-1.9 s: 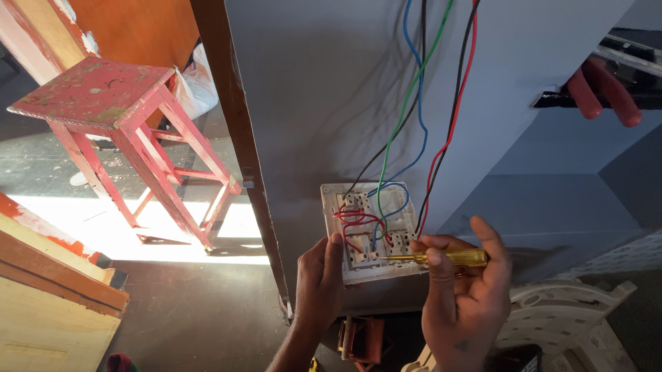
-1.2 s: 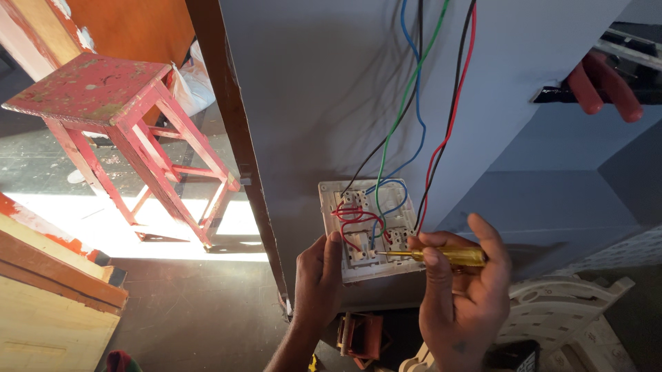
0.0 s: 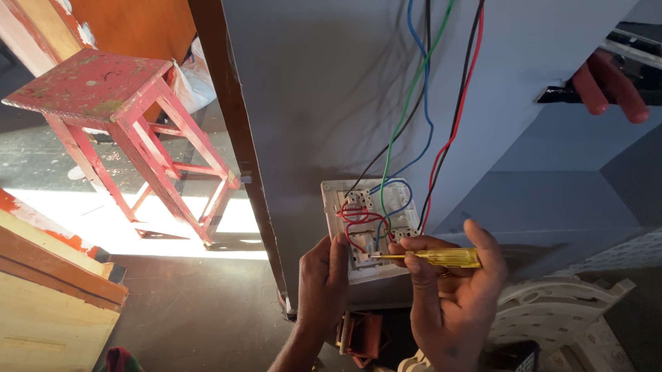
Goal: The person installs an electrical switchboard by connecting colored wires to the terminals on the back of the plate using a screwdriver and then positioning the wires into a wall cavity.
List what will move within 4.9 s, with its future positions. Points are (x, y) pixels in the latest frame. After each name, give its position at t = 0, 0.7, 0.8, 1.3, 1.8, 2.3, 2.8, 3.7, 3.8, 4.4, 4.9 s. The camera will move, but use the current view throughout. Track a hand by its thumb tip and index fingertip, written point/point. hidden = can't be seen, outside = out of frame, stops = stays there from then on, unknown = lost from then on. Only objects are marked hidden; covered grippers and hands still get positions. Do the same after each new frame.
yellow screwdriver: (439, 257) (444, 257) (445, 258) (447, 275) (451, 284) (456, 281) (456, 278) (444, 281) (444, 282) (445, 285) (444, 288)
bunch of colored wires: (428, 101) (428, 101) (428, 101) (451, 106) (447, 107) (445, 108) (445, 108) (430, 106) (434, 108) (432, 105) (437, 107)
left hand: (341, 236)/(356, 256) (346, 238)/(361, 246) (347, 238)/(361, 245) (350, 239)/(365, 251) (347, 237)/(367, 244) (350, 237)/(367, 241) (350, 237)/(366, 243) (331, 240)/(363, 230) (330, 240)/(364, 232) (326, 243)/(356, 229) (327, 240)/(365, 225)
right hand: (416, 261)/(468, 225) (418, 260)/(481, 220) (417, 262)/(483, 222) (419, 277)/(474, 245) (422, 286)/(478, 260) (424, 284)/(490, 254) (426, 280)/(484, 249) (419, 283)/(471, 255) (418, 284)/(469, 257) (417, 287)/(469, 260) (415, 290)/(466, 264)

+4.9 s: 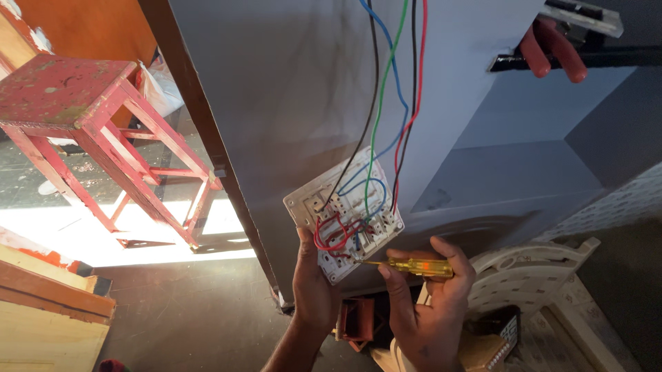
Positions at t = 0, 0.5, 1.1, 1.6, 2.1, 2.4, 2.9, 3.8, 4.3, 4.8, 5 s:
yellow screwdriver: (415, 267) (417, 269) (423, 273) (418, 269) (437, 276) (440, 268) (430, 267) (424, 271) (431, 270) (452, 190) (443, 147)
bunch of colored wires: (393, 88) (393, 90) (383, 93) (388, 94) (386, 93) (380, 92) (377, 87) (382, 91) (379, 89) (383, 44) (388, 20)
left hand: (299, 231)/(338, 213) (302, 233)/(340, 213) (305, 231)/(328, 210) (306, 231)/(335, 215) (305, 230)/(338, 216) (305, 231)/(337, 218) (299, 231)/(326, 220) (298, 230)/(328, 221) (287, 221)/(309, 238) (351, 40)/(339, 26) (417, 2)/outside
right hand: (388, 272)/(434, 241) (390, 276)/(434, 246) (406, 276)/(444, 257) (402, 274)/(433, 254) (415, 274)/(453, 260) (422, 268)/(459, 255) (415, 268)/(447, 255) (408, 273)/(441, 257) (415, 272)/(448, 260) (438, 195)/(482, 172) (431, 149)/(463, 121)

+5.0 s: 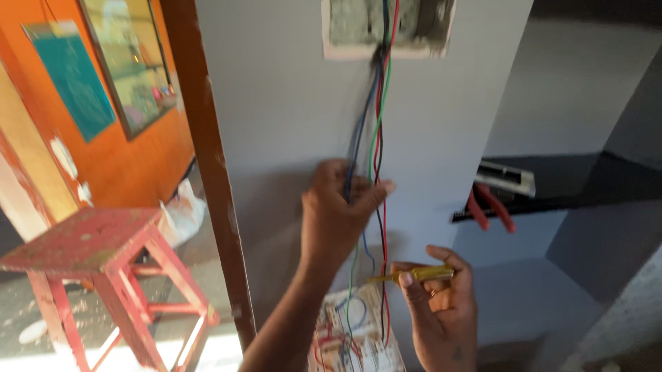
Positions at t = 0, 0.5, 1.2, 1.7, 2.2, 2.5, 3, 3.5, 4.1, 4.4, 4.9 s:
white switchboard plate: (354, 336) (354, 336) (342, 346) (345, 342) (350, 336) (347, 338) (346, 336) (350, 339) (353, 342) (346, 339) (354, 326)
yellow screwdriver: (420, 274) (410, 265) (392, 225) (395, 232) (406, 240) (406, 239) (401, 239) (400, 242) (393, 236) (391, 231) (396, 217)
bunch of colored wires: (367, 191) (365, 182) (362, 202) (365, 211) (375, 205) (374, 205) (369, 200) (370, 198) (368, 202) (363, 196) (365, 203)
left hand: (384, 184)/(354, 168) (362, 185)/(371, 181) (364, 206)/(362, 197) (361, 211)/(362, 212) (359, 209)/(366, 210) (359, 208)/(365, 209) (356, 208)/(362, 207) (353, 212)/(359, 206) (351, 216)/(358, 212) (348, 208)/(354, 200) (353, 233)/(347, 223)
right hand: (410, 276)/(431, 252) (401, 263)/(419, 243) (366, 224)/(368, 235) (372, 225)/(363, 231) (386, 229)/(377, 234) (388, 228)/(377, 234) (383, 227)/(374, 231) (383, 231)/(372, 232) (376, 228)/(366, 232) (371, 222)/(364, 229) (375, 210)/(368, 219)

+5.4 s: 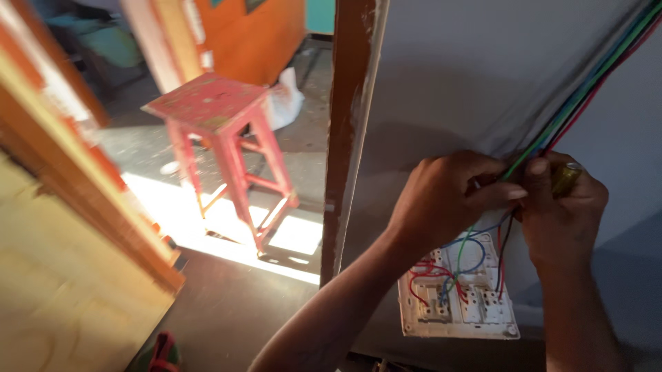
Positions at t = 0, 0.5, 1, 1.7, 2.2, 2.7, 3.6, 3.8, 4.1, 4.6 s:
white switchboard plate: (457, 287) (443, 294) (456, 295) (456, 295) (456, 295) (456, 295) (521, 343) outside outside outside
yellow screwdriver: (565, 179) (567, 213) outside hidden hidden hidden hidden hidden hidden outside
red-handled pliers: outside outside outside outside (494, 295) (299, 251) (303, 246) (332, 258) (361, 276) (376, 280)
bunch of colored wires: (533, 152) (544, 166) (614, 168) (614, 168) (614, 168) (614, 168) (578, 145) outside outside outside
left hand: (524, 192)/(500, 188) (484, 223)/(486, 203) (488, 215)/(483, 192) outside/(640, 349) (437, 355)/(444, 350) (305, 248)/(317, 263) (345, 283)/(351, 296) (373, 296)/(378, 311) (396, 304)/(402, 319) (392, 288)/(393, 305)
right hand: (534, 160)/(521, 170) (541, 199)/(542, 191) outside outside (403, 315)/(393, 307) (344, 311)/(352, 313) outside outside outside outside

